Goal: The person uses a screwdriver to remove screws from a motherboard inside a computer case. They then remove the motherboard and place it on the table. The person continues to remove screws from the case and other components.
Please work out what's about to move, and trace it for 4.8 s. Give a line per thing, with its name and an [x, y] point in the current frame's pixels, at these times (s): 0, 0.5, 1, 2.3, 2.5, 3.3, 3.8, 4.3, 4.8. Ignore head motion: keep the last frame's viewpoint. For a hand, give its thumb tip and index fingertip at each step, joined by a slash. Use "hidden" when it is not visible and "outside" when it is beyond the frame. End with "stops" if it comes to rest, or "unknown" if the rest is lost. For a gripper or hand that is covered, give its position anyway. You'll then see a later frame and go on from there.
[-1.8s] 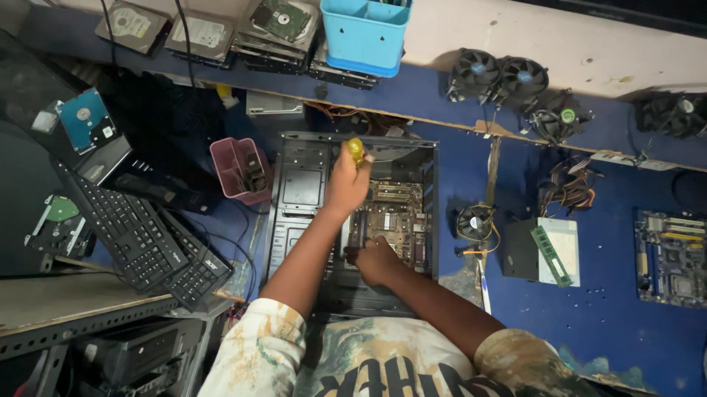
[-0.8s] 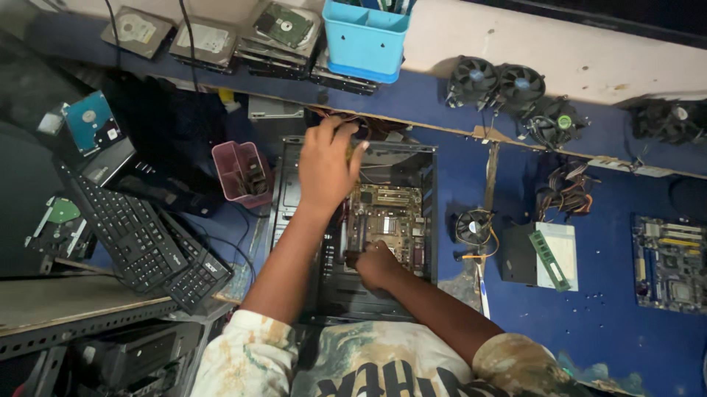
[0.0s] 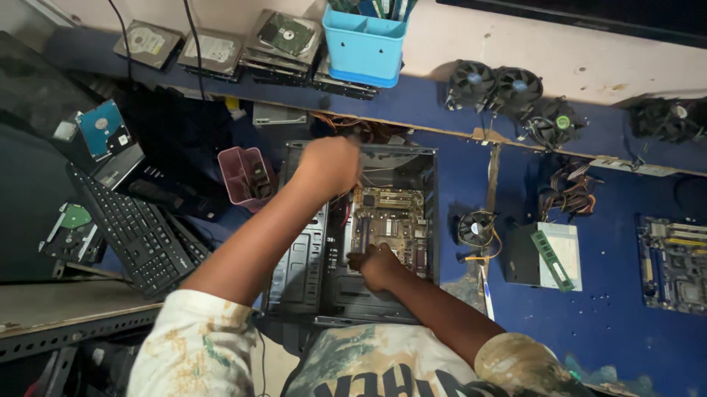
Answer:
left hand: [353, 162]/[347, 156] [349, 163]/[353, 157] [354, 160]/[357, 160] [357, 173]/[359, 169] [356, 172]/[357, 168] [366, 168]/[363, 164] [366, 168]/[366, 164] [355, 173]/[354, 169] [371, 180]/[369, 172]

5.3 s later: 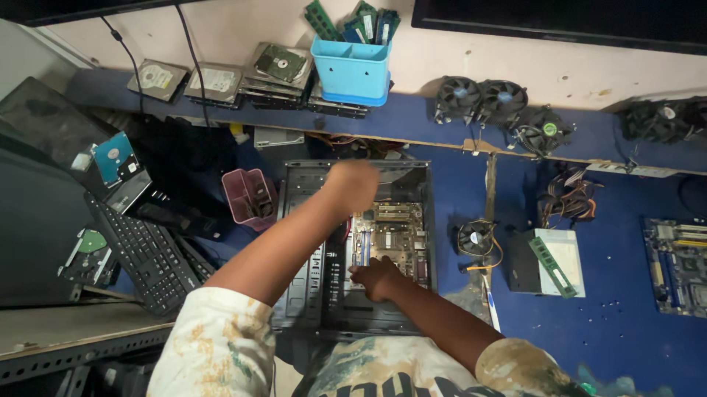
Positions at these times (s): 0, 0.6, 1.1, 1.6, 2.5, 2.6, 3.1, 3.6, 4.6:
long yellow screwdriver: hidden hidden hidden hidden [374, 191] [370, 197] [375, 263] [387, 306] [458, 289]
left hand: [364, 190]/[364, 188] [359, 196]/[361, 193] [360, 193]/[363, 193] [353, 215]/[357, 215] [373, 199]/[372, 186] [371, 206]/[372, 190] [375, 269]/[374, 258] [378, 288]/[387, 274] [393, 305]/[394, 285]
right hand: [371, 293]/[358, 284] [370, 294]/[357, 283] [371, 298]/[356, 284] [369, 261]/[365, 246] [369, 199]/[369, 176] [365, 203]/[367, 180] [375, 274]/[369, 247] [402, 366]/[391, 316] [453, 323]/[465, 307]

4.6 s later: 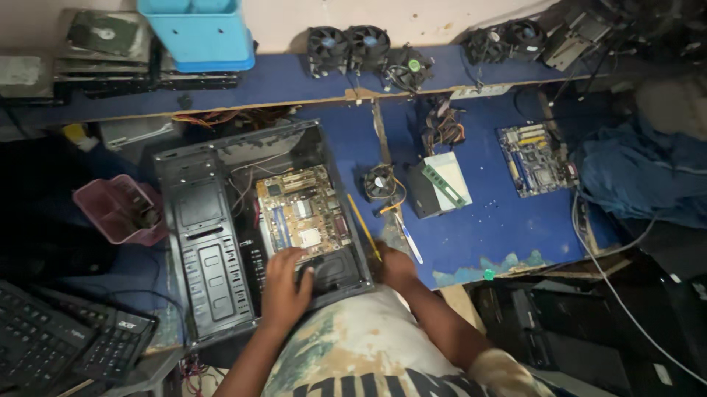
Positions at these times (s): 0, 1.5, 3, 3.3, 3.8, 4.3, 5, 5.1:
long yellow screwdriver: [366, 232] [357, 223] [357, 223] [357, 223] [376, 211] [395, 200] [382, 248] [379, 250]
left hand: [309, 270]/[303, 251] [298, 265]/[292, 253] [314, 236]/[334, 228] [302, 243]/[320, 226] [302, 241]/[313, 227] [285, 228]/[299, 224] [282, 228]/[285, 216] [282, 228]/[285, 215]
right hand: [370, 261]/[377, 243] [483, 213]/[486, 213] [342, 249]/[336, 238] [361, 225]/[360, 215] [382, 250]/[385, 246] [415, 254]/[414, 248] [431, 274]/[436, 267] [429, 275]/[435, 266]

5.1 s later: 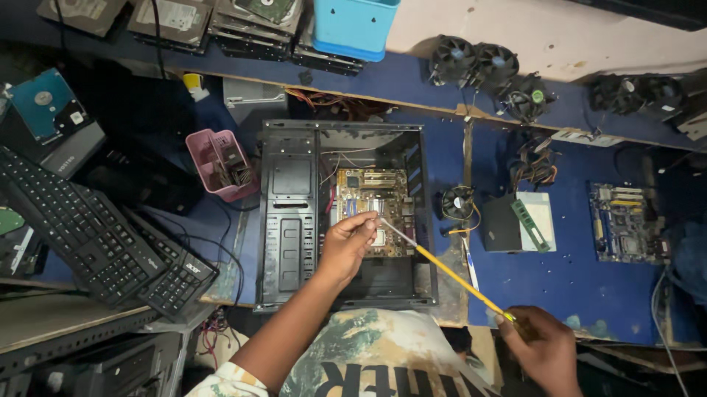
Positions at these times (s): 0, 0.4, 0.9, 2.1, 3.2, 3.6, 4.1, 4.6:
long yellow screwdriver: [456, 278] [455, 277] [453, 282] [445, 282] [444, 277] [451, 275] [424, 254] [388, 255]
small metal screw: [379, 217] [376, 220] [372, 226] [369, 231] [367, 229] [369, 231] [355, 246] hidden
left hand: [371, 226]/[375, 215] [368, 227]/[369, 220] [369, 229]/[370, 220] [364, 234]/[365, 226] [364, 234]/[371, 225] [348, 228]/[350, 222] [334, 227]/[337, 222] [318, 225]/[323, 219]
right hand: [502, 319]/[509, 313] [501, 318]/[508, 312] [498, 320]/[506, 313] [495, 318]/[497, 316] [498, 316]/[506, 311] [500, 310]/[512, 303] [471, 272]/[487, 263] [436, 257]/[430, 251]

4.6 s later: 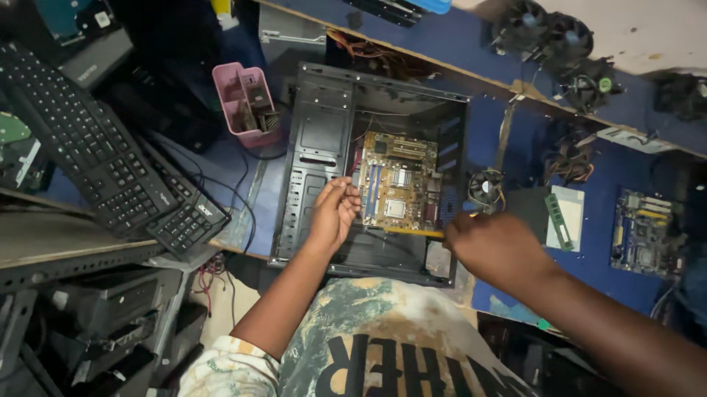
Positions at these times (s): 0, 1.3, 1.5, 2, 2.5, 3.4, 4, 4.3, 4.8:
long yellow screwdriver: [420, 233] [408, 226] [408, 226] [384, 211] [392, 214] stops
left hand: [341, 186]/[346, 181] [347, 187]/[353, 182] [349, 188]/[355, 183] [387, 230]/[387, 202] [399, 226]/[393, 213] [402, 225]/[402, 207] [398, 224]/[398, 207] [400, 228]/[398, 209] [392, 221]/[391, 205]
right hand: [470, 244]/[464, 236] [454, 234]/[448, 227] [455, 235]/[449, 228] [393, 226]/[392, 206] [406, 231]/[396, 207] [397, 232]/[403, 211] [394, 227]/[406, 205] [391, 231]/[400, 208] [405, 231]/[398, 209]

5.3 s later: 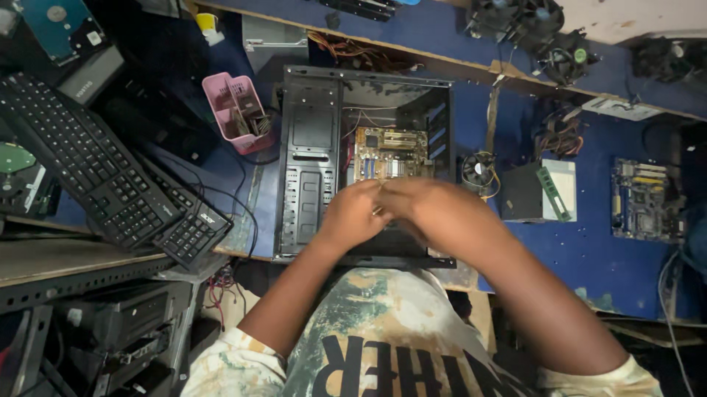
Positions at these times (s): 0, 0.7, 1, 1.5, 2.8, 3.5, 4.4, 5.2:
long yellow screwdriver: [382, 205] [392, 194] [380, 202] [374, 208] [384, 200] [380, 213] [379, 210] [384, 201]
right hand: [400, 216]/[386, 197] [387, 203]/[406, 191] [401, 219]/[394, 194] [397, 219]/[381, 190] [374, 216]/[401, 199] [393, 221]/[394, 201] [392, 224]/[387, 204] [375, 223]/[383, 191]

